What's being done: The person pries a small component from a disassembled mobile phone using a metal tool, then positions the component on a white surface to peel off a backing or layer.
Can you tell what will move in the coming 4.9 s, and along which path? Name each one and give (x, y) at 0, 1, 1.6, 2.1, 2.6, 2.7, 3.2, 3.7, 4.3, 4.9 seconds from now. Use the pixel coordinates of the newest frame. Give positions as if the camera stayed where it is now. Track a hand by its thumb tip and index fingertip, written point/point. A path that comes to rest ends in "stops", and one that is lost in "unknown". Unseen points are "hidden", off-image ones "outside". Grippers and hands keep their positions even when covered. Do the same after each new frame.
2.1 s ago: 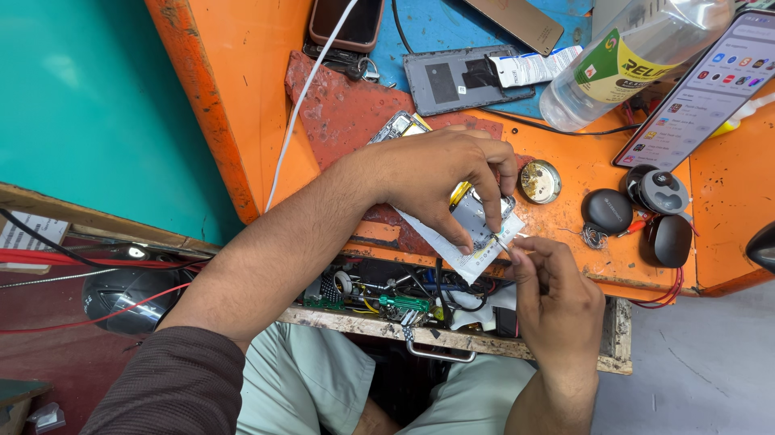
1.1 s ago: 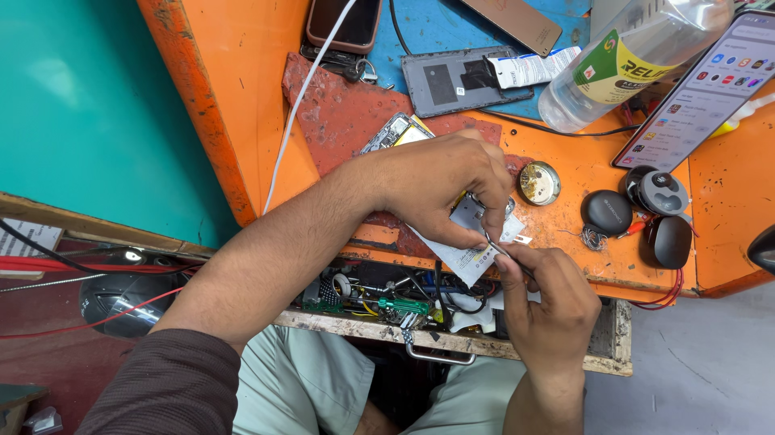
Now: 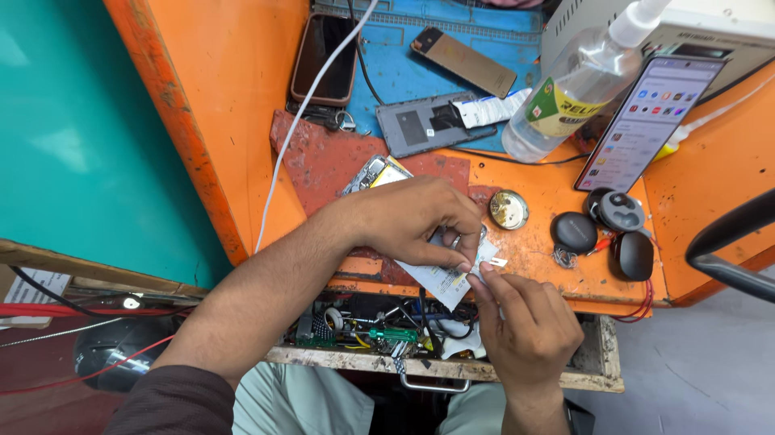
opened phone with exposed battery: (412, 205) (412, 223) stops
curved metal tweezers: (484, 288) (520, 280) (559, 283) (560, 272) (370, 369) (348, 329) (399, 305) (445, 321) (456, 347) (452, 345)
small shiny metal blade: (498, 261) (498, 261) (498, 261) (498, 261) (498, 261) (498, 261) (488, 317) (482, 329) (493, 342) (503, 337)
left hand: (461, 274)/(461, 260) (413, 238)/(382, 229) (368, 220)/(342, 201) (385, 236)/(367, 218) (370, 347)/(402, 353) (342, 304)/(376, 331) (407, 310)/(439, 290) (443, 319)/(472, 285) (476, 360)/(505, 322) (481, 352)/(487, 342)
right hand: (477, 278)/(487, 270) (512, 265)/(528, 266) (555, 291)/(548, 278) (565, 278)/(555, 270) (443, 385)/(472, 350) (484, 363)/(539, 334) (509, 346)/(499, 337) (481, 355)/(498, 350) (507, 362)/(510, 339) (515, 361)/(521, 348)

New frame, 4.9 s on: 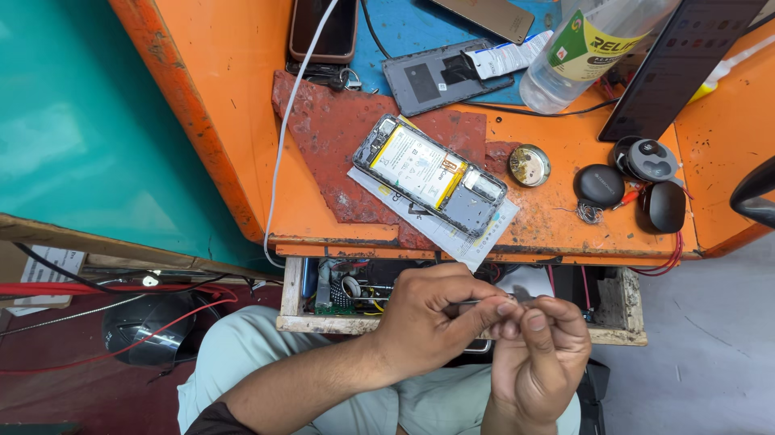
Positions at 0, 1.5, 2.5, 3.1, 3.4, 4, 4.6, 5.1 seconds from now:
curved metal tweezers: (472, 302) (453, 313) (499, 346) (560, 358) (514, 352) (541, 343) (535, 329) (520, 293)
small shiny metal blade: (521, 296) (544, 206) stops
left hand: (503, 307)/(507, 298) (461, 307)/(465, 297) (463, 328)/(457, 317) (449, 353)/(454, 324) (464, 338)/(467, 321) (473, 312)/(470, 295) (461, 293)/(453, 262) (460, 251)/(455, 191)
right hand: (535, 318)/(541, 305) (481, 319)/(486, 311) (480, 336)/(489, 316) (539, 357)/(543, 338) (499, 351)/(515, 324) (516, 331)/(541, 304) (512, 314)/(531, 298) (497, 258)/(509, 250)

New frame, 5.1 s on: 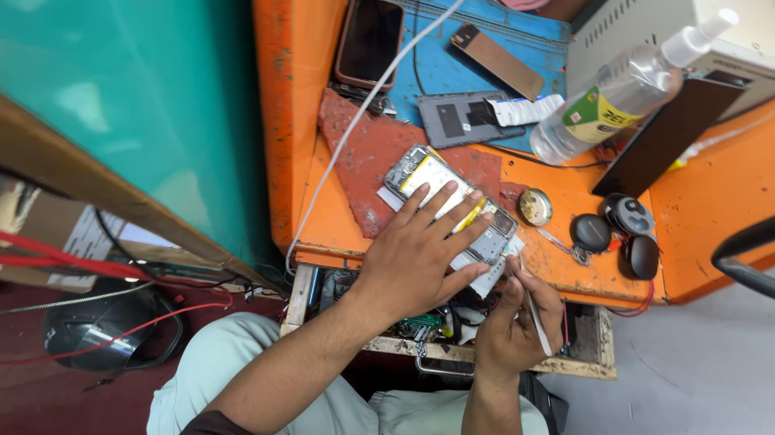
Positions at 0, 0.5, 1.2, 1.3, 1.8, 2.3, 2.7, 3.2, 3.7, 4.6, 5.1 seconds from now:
curved metal tweezers: (534, 314) (513, 310) (509, 291) (510, 285) (530, 301) (540, 301) (537, 305) (518, 303) (533, 311) (533, 316) (528, 302)
left hand: (486, 270)/(487, 217) (481, 267)/(478, 194) (486, 263)/(487, 193) stops
right hand: (515, 280)/(526, 274) (502, 272)/(514, 264) (506, 257)/(516, 247) (509, 254)/(519, 242) (518, 266)/(524, 258) (521, 269)/(523, 258) (520, 275)/(523, 264) (512, 268)/(516, 257) (517, 277)/(519, 265) (512, 281)/(519, 267) (516, 268)/(520, 254)

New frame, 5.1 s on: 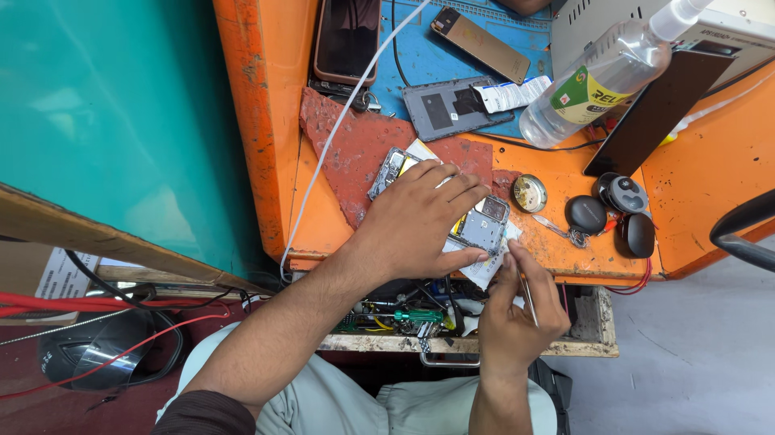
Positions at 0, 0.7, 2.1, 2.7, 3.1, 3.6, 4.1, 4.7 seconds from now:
opened phone with exposed battery: (440, 201) (435, 190) (435, 197) (435, 196) (439, 197) (427, 194) (421, 191) (427, 193)
curved metal tweezers: (527, 290) (585, 368) (528, 338) (524, 337) (522, 337) (522, 286) (489, 276) (506, 280)
left hand: (482, 258)/(480, 187) (507, 266)/(491, 237) (467, 261)/(450, 260) (462, 264)/(458, 264) (470, 259)/(453, 258) (436, 263)/(416, 168) (436, 263)/(404, 153) (435, 257)/(401, 161)
right hand: (512, 256)/(516, 242) (565, 338)/(558, 322) (527, 326)/(524, 306) (524, 324)/(520, 305) (523, 326)/(518, 305) (494, 255)/(523, 231) (488, 247)/(471, 217) (492, 246)/(498, 240)

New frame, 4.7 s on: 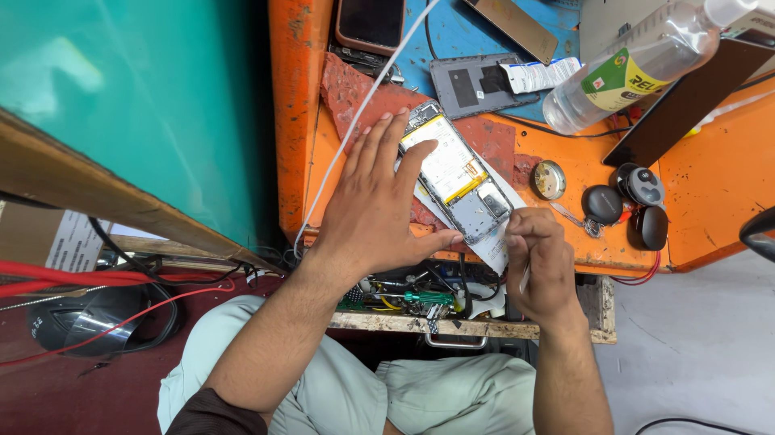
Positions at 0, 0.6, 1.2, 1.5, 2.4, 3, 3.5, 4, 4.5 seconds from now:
opened phone with exposed battery: (452, 173) (457, 181) (461, 189) (460, 195) stops
curved metal tweezers: (523, 266) (600, 353) (561, 304) (557, 300) (569, 263) (560, 264) (521, 270) (538, 288) (516, 280)
left hand: (454, 239)/(427, 137) (452, 223)/(421, 151) (440, 225)/(430, 142) (451, 245)/(424, 163) (450, 235)/(447, 159) (467, 238)/(441, 155) (467, 244)/(445, 159) (467, 238)/(454, 157) (466, 240)/(451, 161)
right hand: (510, 232)/(519, 225) (644, 345)/(581, 318) (533, 279)/(545, 265) (538, 286)/(552, 273) (547, 248)/(561, 246) (537, 249)/(551, 254) (510, 250)/(525, 255) (526, 265)/(541, 277) (506, 251)/(517, 269)

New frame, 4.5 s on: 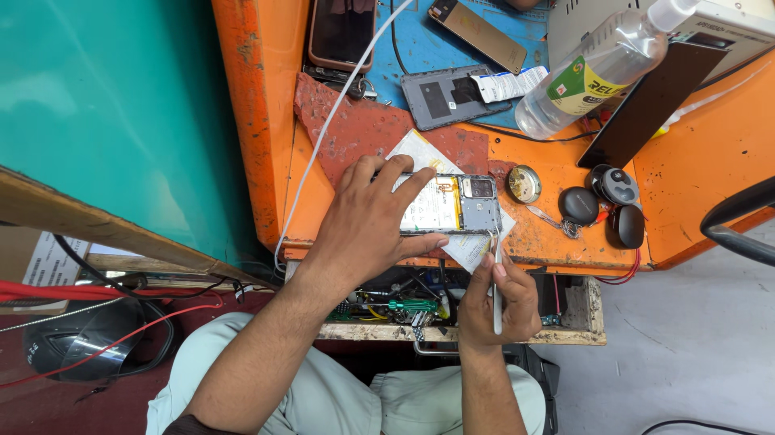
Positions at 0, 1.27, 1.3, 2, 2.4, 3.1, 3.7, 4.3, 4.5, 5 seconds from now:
curved metal tweezers: (498, 284) (521, 273) (519, 270) (498, 245) (506, 256) (501, 252) (498, 249) (509, 247) (509, 250) (501, 242)
left hand: (445, 247)/(427, 171) (442, 248)/(438, 159) (442, 247)/(440, 158) (438, 246)/(448, 181) stops
right hand: (487, 256)/(497, 273) (512, 265)/(520, 252) (510, 262)/(518, 251) (492, 242)/(499, 227) (498, 247)/(511, 223) (500, 246)/(500, 228) (503, 239)/(496, 225) (498, 239)/(507, 238) (501, 241)/(508, 242) (497, 243)/(503, 236)

